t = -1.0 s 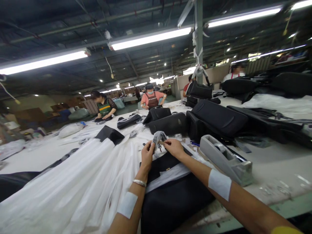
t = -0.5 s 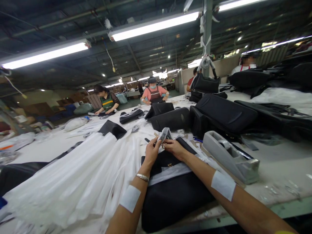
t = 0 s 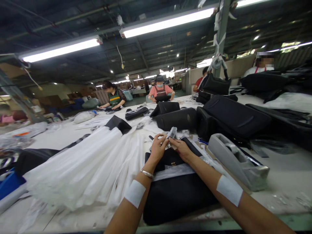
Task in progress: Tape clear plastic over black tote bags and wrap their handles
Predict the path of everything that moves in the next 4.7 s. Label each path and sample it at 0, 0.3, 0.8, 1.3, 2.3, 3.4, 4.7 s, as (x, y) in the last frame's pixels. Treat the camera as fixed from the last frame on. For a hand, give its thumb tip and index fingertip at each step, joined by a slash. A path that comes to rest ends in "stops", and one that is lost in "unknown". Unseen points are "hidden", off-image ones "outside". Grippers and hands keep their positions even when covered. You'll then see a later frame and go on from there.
left hand: (168, 140)/(169, 136) (168, 140)/(160, 131) (167, 140)/(166, 138) (167, 140)/(169, 136) (171, 144)/(174, 135) (169, 141)/(166, 137) (171, 142)/(169, 138)
right hand: (170, 139)/(167, 140) (169, 138)/(167, 140) (168, 142)/(167, 139) (169, 140)/(168, 139) (173, 139)/(173, 141) (246, 152)/(248, 154) (271, 186)/(271, 187)

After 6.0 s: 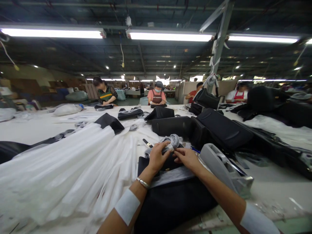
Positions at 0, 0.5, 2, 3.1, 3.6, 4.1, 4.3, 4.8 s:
coiled plastic-wrapped strap: (172, 142) (173, 142) (158, 138) stops
small brown paper piece: hidden hidden hidden hidden hidden hidden (117, 164) (112, 161)
left hand: (171, 151)/(171, 143) (170, 148)/(169, 144) (108, 180)/(115, 173) (108, 185)/(108, 186) (107, 148)/(106, 143) (128, 158)/(121, 162) (118, 166)/(111, 177) (110, 154)/(108, 158)
right hand: (173, 153)/(172, 152) (170, 150)/(169, 147) (137, 156)/(134, 158) (135, 157)/(133, 158) (136, 148)/(133, 147) stops

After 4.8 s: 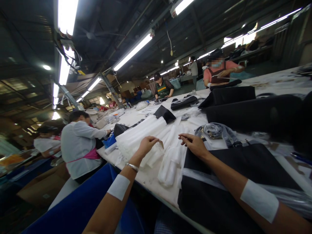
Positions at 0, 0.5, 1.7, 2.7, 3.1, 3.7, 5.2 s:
small brown paper piece: (161, 144) (176, 139) hidden hidden hidden (196, 133) (182, 150)
left hand: (159, 139)/(159, 142) (177, 134)/(176, 135) (190, 118)/(190, 120) (200, 143)/(199, 143) (188, 131)/(189, 134) (193, 134)/(191, 130) (181, 152)/(179, 147)
right hand: (181, 138)/(178, 136) (179, 139)/(177, 133) (201, 120)/(201, 124) (201, 141)/(205, 145) unknown

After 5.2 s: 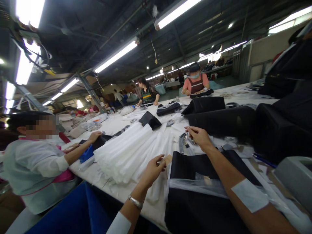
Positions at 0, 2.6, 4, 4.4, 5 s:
black tote bag: (222, 122) (222, 122) (227, 59) (221, 56) (201, 138)
left hand: (167, 162)/(165, 156) (157, 103)/(157, 102) (195, 163)/(197, 150) (178, 151)/(180, 149) (157, 135)/(171, 132)
right hand: (187, 128)/(185, 128) (184, 98)/(184, 95) (249, 13)/(252, 30) (292, 1)/(282, 14) (199, 161)/(197, 153)

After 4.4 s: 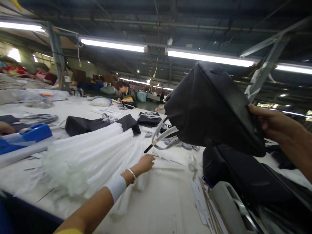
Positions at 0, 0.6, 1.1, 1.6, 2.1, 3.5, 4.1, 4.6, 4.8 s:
black tote bag: (212, 109) (188, 160) (176, 187) (174, 199) (174, 202) (191, 196) (184, 203) (169, 212) (179, 209)
left hand: (157, 165)/(158, 163) (155, 148)/(164, 148) (152, 184)/(145, 166) (164, 163)/(163, 166) (197, 180)/(192, 175) (207, 175)/(204, 170) (200, 164)/(196, 166) (190, 165)/(188, 167) (191, 167)/(189, 167)
right hand: (247, 106)/(243, 109) (186, 178)/(181, 171) (202, 196)/(203, 180) (209, 224)/(213, 208) (212, 233)/(222, 215) (226, 211)/(206, 196) (194, 191)/(187, 179) unknown

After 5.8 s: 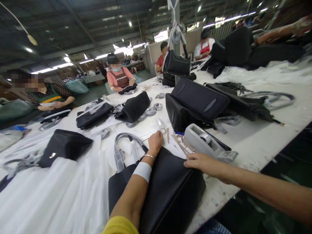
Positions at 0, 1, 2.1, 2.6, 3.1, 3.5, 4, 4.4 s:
black tote bag: (163, 192) (163, 196) (146, 223) (166, 192) (160, 199) (164, 202) stops
white foam sleeve: hidden hidden hidden hidden hidden hidden (93, 187) (109, 142)
left hand: (161, 133)/(160, 135) (162, 135)/(162, 133) outside (136, 209)/(131, 197) (125, 204)/(126, 195) (63, 219)/(66, 202) (104, 201)/(98, 196) (92, 188)/(87, 173)
right hand: (183, 164)/(189, 168) (176, 175)/(178, 167) unknown

